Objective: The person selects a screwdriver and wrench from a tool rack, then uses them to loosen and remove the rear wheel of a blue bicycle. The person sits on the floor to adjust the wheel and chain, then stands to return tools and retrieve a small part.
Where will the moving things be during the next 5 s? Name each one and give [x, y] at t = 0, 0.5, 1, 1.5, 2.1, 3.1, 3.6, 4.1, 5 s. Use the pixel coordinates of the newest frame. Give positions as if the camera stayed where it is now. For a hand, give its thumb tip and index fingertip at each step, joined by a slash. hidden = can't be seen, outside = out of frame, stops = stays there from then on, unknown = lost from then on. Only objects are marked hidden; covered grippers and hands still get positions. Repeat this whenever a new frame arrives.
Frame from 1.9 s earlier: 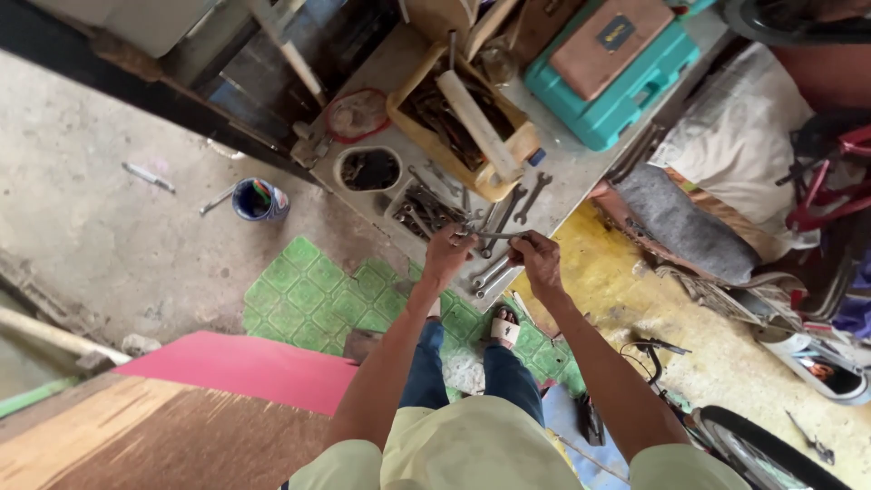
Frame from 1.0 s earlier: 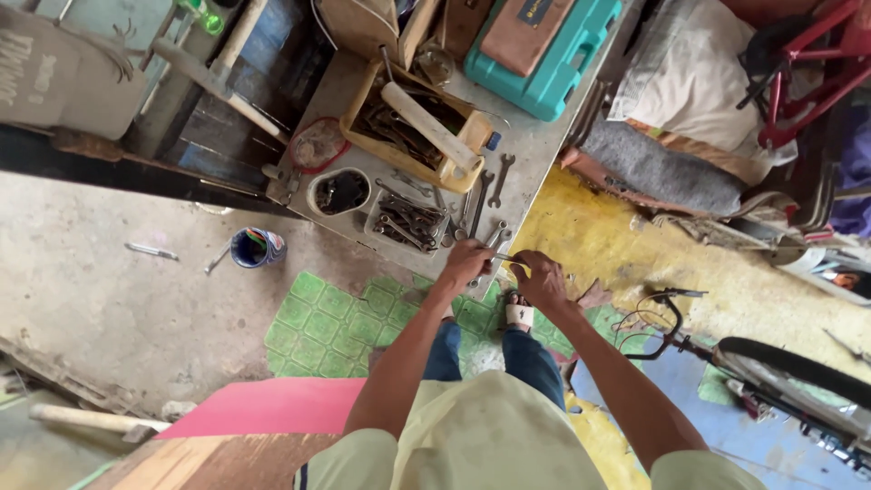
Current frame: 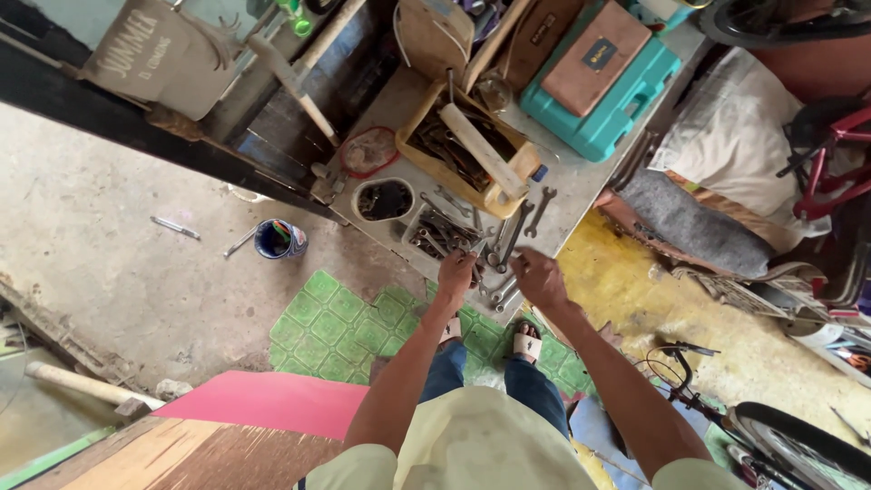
green-handled screwdriver: hidden hidden hidden hidden hidden hidden [584, 189] [812, 394] outside
silver wrench: [471, 269] [446, 270] [434, 267] [437, 260] [443, 229] [438, 200] [538, 174] [799, 317] outside
roll of clear plastic film: [482, 150] [483, 150] [517, 126] [473, 146] [456, 155] [456, 155] [456, 155] [456, 155] hidden
left hand: [475, 248]/[477, 261] [452, 254]/[455, 263] [440, 252]/[442, 263] [442, 245]/[444, 255] [449, 214]/[456, 223] [448, 191]/[455, 198] [549, 175]/[544, 183] [818, 324]/[807, 333] outside
right hand: [512, 259]/[514, 249] [505, 192]/[508, 197] [560, 151]/[559, 169] [513, 173]/[512, 181] [510, 148]/[515, 150] [468, 142]/[486, 122] [588, 209]/[578, 211] [803, 415]/[816, 402] outside

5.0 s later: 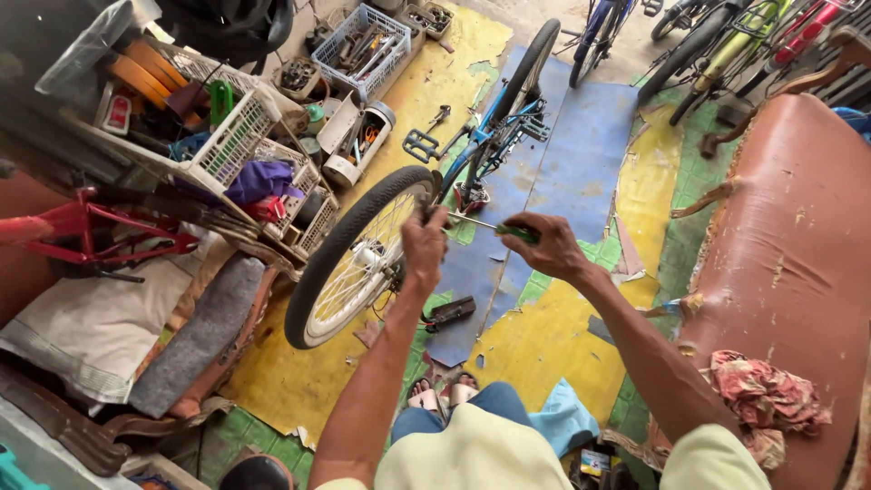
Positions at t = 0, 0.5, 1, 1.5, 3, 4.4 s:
green-handled screwdriver: [495, 227] [552, 199] [616, 155] [588, 126] [535, 91] [518, 70]
silver wrench: [426, 212] [493, 176] [551, 157] [536, 140] [470, 144] [474, 128]
left hand: [445, 210]/[446, 218] [509, 175]/[509, 190] [565, 154]/[567, 167] [546, 135]/[549, 148] [483, 141]/[480, 144] [479, 120]/[472, 123]
right hand: [504, 239]/[505, 228] [558, 210]/[558, 200] [627, 161]/[621, 153] [599, 127]/[592, 124] [545, 88]/[537, 90] [520, 71]/[517, 69]

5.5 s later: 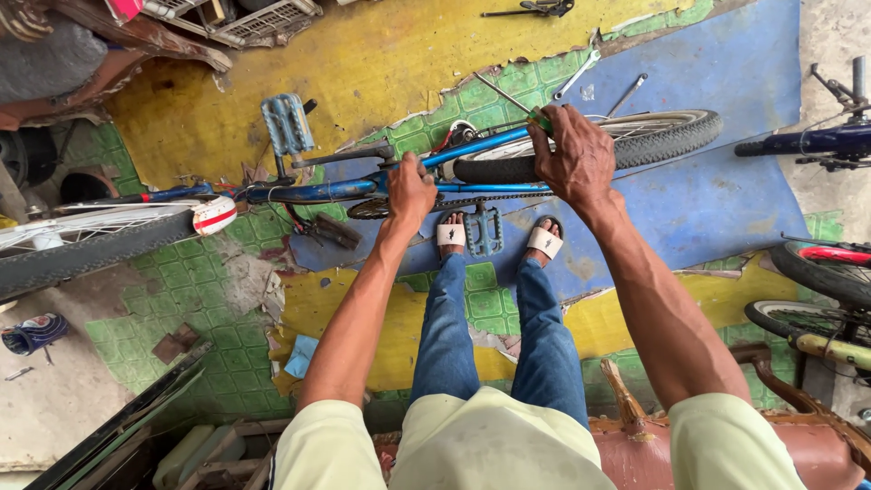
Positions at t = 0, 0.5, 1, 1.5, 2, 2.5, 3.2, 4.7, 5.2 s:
green-handled screwdriver: [528, 112] [527, 108] [528, 109] [528, 109] [529, 107] [527, 108] [525, 111] [236, 368] [193, 392]
silver wrench: [418, 169] [424, 157] [431, 145] [436, 150] [441, 156] [432, 135] [381, 151] [222, 372] [181, 386]
blue bicycle with a white-rimmed wheel: [370, 186] [378, 185] [376, 185] [379, 184] [377, 184] [367, 188] [345, 191] [439, 17] [439, 17]
left hand: [429, 169]/[421, 163] [441, 172]/[433, 161] [444, 145]/[432, 144] [446, 193]/[449, 169] [443, 163]/[449, 146] [452, 142]/[442, 139] [398, 140]/[394, 148] [197, 357]/[215, 354] [154, 380]/[164, 376]
right hand: [531, 127]/[544, 115] [532, 125]/[546, 112] [532, 125]/[545, 113] [530, 125]/[545, 113] [531, 125]/[546, 113] [532, 127]/[546, 115] [526, 127]/[539, 119] [248, 372]/[228, 364] [173, 398]/[158, 392]

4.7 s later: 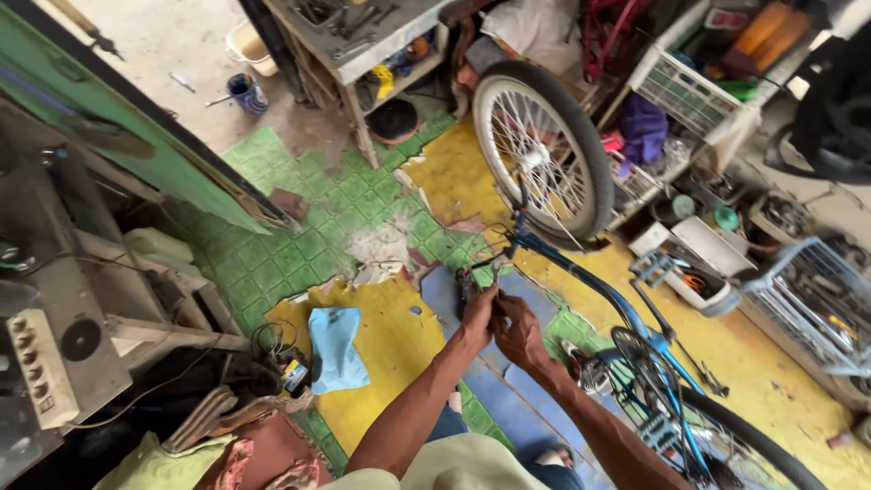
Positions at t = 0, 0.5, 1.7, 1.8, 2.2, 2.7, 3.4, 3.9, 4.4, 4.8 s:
green-handled screwdriver: [495, 306] [471, 284] [319, 163] [311, 151] [303, 108] [307, 61] [308, 51] [320, 50] [334, 62] [343, 60]
silver wrench: [487, 297] [460, 271] [322, 139] [313, 127] [300, 85] [304, 45] [298, 33] [314, 33] [337, 55] [339, 49]
small steel wrench: hidden hidden hidden hidden hidden hidden hidden [331, 7] [356, 46] [361, 32]
left hand: [497, 276]/[505, 288] [458, 251]/[469, 258] [318, 139]/[330, 147] [310, 129]/[322, 135] [295, 80]/[307, 86] [298, 39]/[307, 44] [297, 32]/[308, 36] [314, 33]/[323, 37] [334, 44]/[340, 47] [336, 38]/[345, 47]
right hand: [495, 316]/[497, 299] [473, 274]/[472, 261] [332, 135]/[334, 133] [328, 119]/[330, 116] [315, 42]/[319, 39] outside [327, 13]/[331, 14] outside [350, 51]/[359, 44] [357, 32]/[360, 30]

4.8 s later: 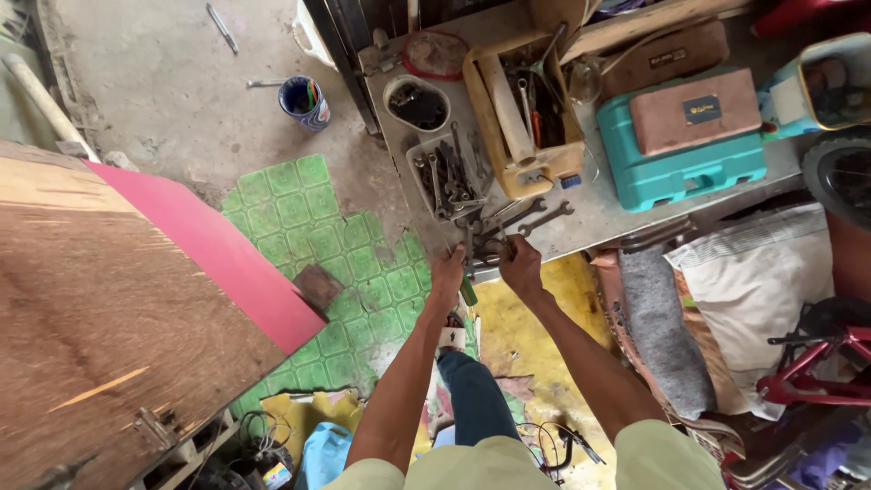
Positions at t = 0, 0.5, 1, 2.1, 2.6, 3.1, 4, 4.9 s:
green-handled screwdriver: [460, 276] [449, 278] [468, 405] outside outside outside outside outside
silver wrench: [460, 250] [466, 273] [494, 398] outside outside outside hidden hidden
small steel wrench: [502, 245] [490, 267] [495, 428] outside outside outside outside outside
left hand: [463, 237]/[470, 244] [469, 262]/[470, 272] [502, 411]/[499, 401] outside outside outside outside outside
right hand: [497, 242]/[503, 239] [492, 267]/[485, 265] [495, 430]/[490, 417] outside outside outside outside outside

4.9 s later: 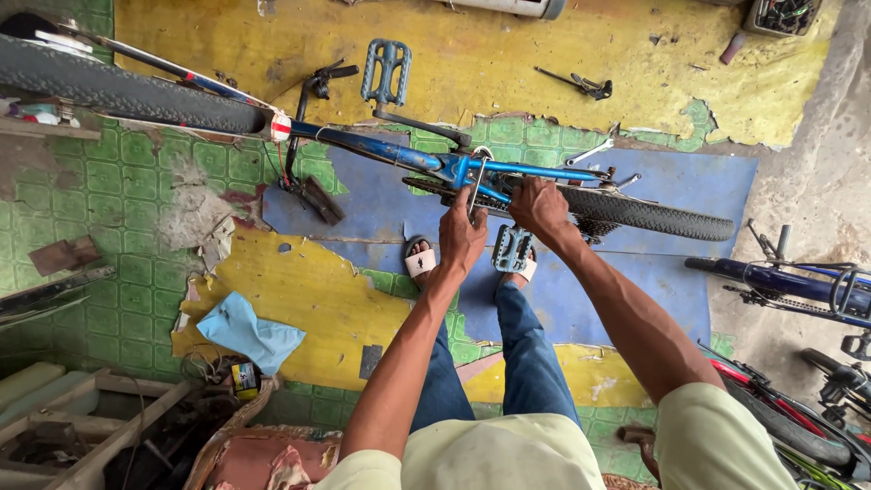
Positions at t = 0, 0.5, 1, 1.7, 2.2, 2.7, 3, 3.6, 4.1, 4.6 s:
green-handled screwdriver: [471, 208] [470, 208] [457, 169] [457, 170] [451, 174] [457, 172] [484, 131] [545, 129] [599, 150] [573, 170]
small steel wrench: [509, 192] [507, 182] [503, 185] [506, 179] [508, 169] [508, 162] [575, 116] [561, 127] hidden hidden
blue bicycle with a white-rimmed wheel: [449, 167] [449, 169] [432, 166] stops
left hand: [487, 205]/[473, 179] [484, 207]/[471, 183] [467, 176]/[462, 168] [469, 161]/[467, 164] [476, 161]/[470, 162] [475, 156]/[476, 154] [503, 123]/[490, 129] [559, 98]/[575, 110] [500, 124]/[505, 126] [463, 182]/[468, 180]
right hand: [510, 176]/[521, 180] [514, 168]/[521, 182] [505, 178]/[510, 184] [516, 178]/[515, 187] [529, 162]/[524, 172] [512, 148]/[514, 154] [554, 118]/[563, 139] [569, 122]/[563, 130] [596, 136]/[578, 149] [557, 170]/[550, 172]

